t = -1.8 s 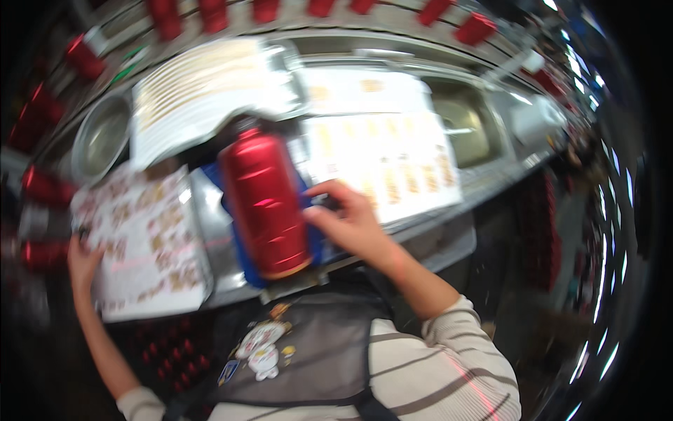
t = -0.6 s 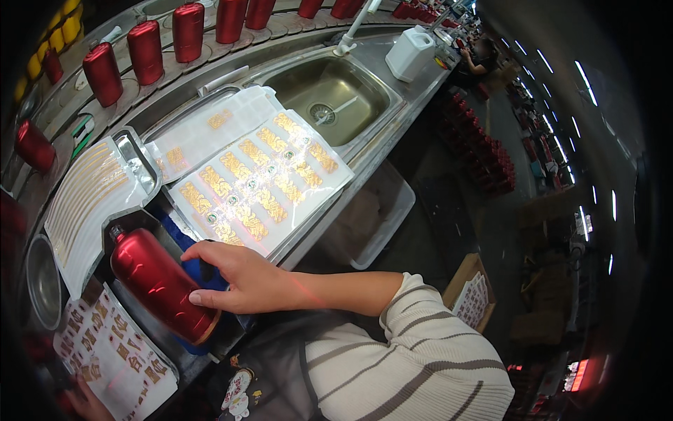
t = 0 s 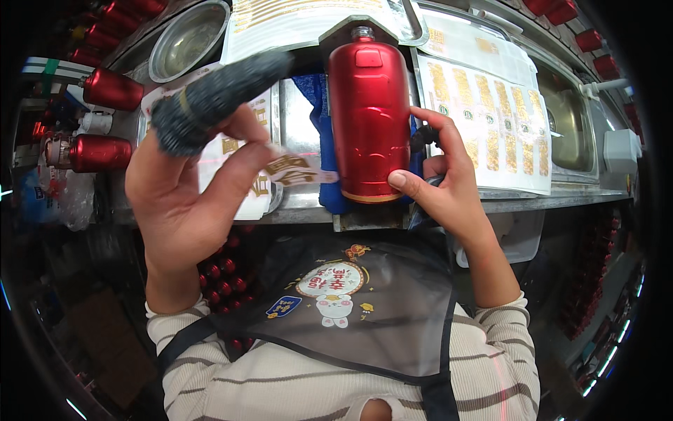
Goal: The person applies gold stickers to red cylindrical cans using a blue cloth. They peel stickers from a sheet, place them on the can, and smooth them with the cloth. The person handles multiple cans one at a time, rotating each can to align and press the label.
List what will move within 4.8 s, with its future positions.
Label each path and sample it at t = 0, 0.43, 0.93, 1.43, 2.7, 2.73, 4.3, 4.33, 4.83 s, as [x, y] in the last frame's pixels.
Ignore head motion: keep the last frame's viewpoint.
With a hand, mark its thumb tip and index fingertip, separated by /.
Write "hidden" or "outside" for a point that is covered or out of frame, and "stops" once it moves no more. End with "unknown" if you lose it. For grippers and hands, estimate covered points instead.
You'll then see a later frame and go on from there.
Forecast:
gold Chinese-character sticker: [291, 171] [368, 113] [371, 110] [372, 107] [374, 106] [374, 106] [376, 116] stops
dark blue scraper card: [419, 210] [408, 185] [412, 183] [403, 181] [405, 182] [404, 182] [415, 131] [415, 132] [410, 134]
left hand: [256, 154]/[249, 82] [363, 69]/[365, 49] [363, 65]/[367, 42] [368, 63]/[371, 33] [370, 56]/[372, 11] [369, 56]/[371, 11] [360, 61]/[348, 54] stops
right hand: [395, 174]/[412, 114] [391, 135]/[412, 86] [394, 127]/[410, 92] [379, 128]/[410, 88] [379, 124]/[408, 88] [379, 124]/[408, 89] [381, 68]/[396, 58] [381, 67]/[395, 58] [378, 69]/[390, 60]

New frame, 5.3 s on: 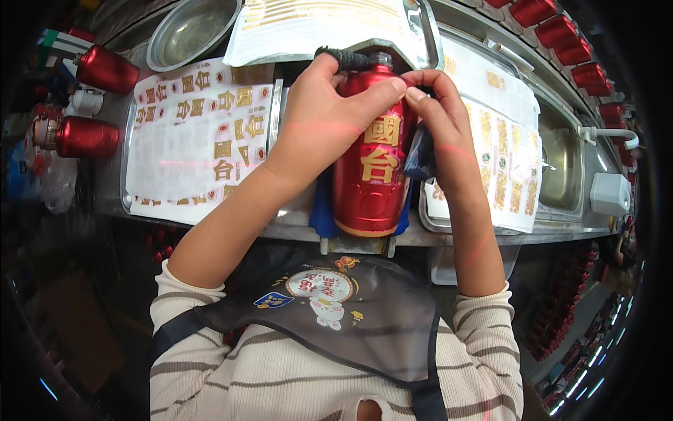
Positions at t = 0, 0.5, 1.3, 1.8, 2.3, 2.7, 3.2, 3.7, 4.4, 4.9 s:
gold Chinese-character sticker: [382, 140] [382, 134] [382, 133] [382, 126] [385, 136] stops
dark blue scraper card: [419, 156] [422, 201] [409, 220] [396, 154] [404, 120] [415, 180] [457, 177] [445, 186] [444, 178] [437, 181]
left hand: [400, 84]/[372, 74] [394, 92]/[361, 78] [376, 161]/[348, 121] [381, 178]/[354, 129] [384, 175]/[356, 131] [353, 179]/[352, 126] [396, 188]/[396, 151] [369, 183]/[369, 151] [340, 191]/[331, 170] [372, 143]/[359, 122]
right hand: [408, 91]/[405, 81] [413, 131]/[419, 96] [394, 159]/[417, 111] [393, 160]/[394, 130] [407, 117]/[406, 95] [405, 182]/[415, 163] [457, 161]/[472, 151] [443, 167]/[459, 162] [442, 160]/[459, 154] [432, 168]/[451, 158]

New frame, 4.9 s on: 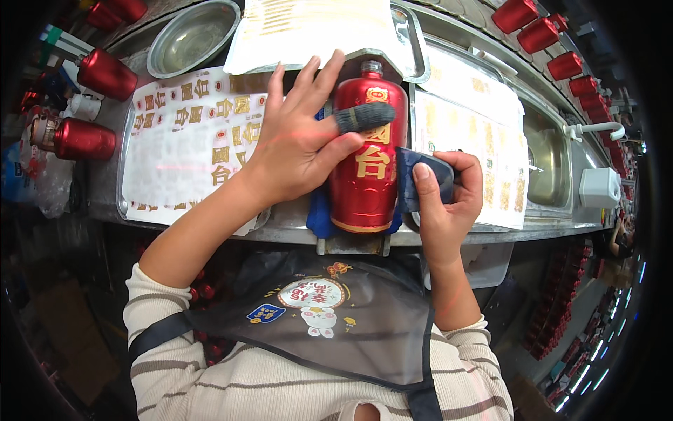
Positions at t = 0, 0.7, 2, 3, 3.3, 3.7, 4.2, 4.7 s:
gold band sticker with green emblem: hidden hidden [509, 177] [518, 174] [516, 162] [461, 165] [364, 191] [365, 191]
dark blue scraper card: [424, 179] [440, 171] [509, 183] [530, 221] [551, 198] [518, 214] [443, 242] [437, 236]
left hand: [361, 144]/[349, 127] [376, 148]/[356, 128] [329, 164]/[315, 119] [274, 140]/[276, 112] [277, 128]/[283, 93] [487, 116]/[469, 134] [318, 177]/[311, 167] [321, 175]/[314, 169]
right hand: [418, 167]/[436, 157] [436, 160]/[454, 151] [516, 169]/[515, 165] [524, 188]/[524, 193] [533, 157]/[535, 161] [511, 179]/[519, 150] [404, 199]/[410, 198] [398, 191]/[405, 192]

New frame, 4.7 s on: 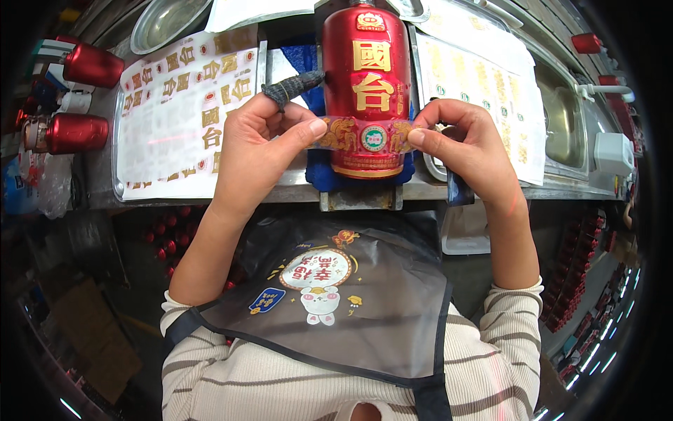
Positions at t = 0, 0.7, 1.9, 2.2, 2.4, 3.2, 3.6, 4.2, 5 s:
dark blue scraper card: [459, 187] [456, 184] [435, 183] [432, 196] [433, 193] [477, 136] [453, 154] [434, 154] [385, 182]
left hand: [321, 124]/[312, 118] [326, 124]/[311, 121] [369, 133]/[340, 85] [353, 148]/[321, 79] [352, 157]/[325, 82] [353, 143]/[332, 78] [369, 140]/[345, 89] [382, 170]/[363, 108] [355, 202]/[338, 187]
right hand: [410, 137]/[417, 139] [407, 135]/[415, 136] [400, 123]/[408, 102] [398, 145]/[411, 109] [397, 143]/[412, 104] [493, 104]/[477, 100] [447, 133]/[461, 120] [422, 156]/[443, 135] [391, 209]/[360, 204]

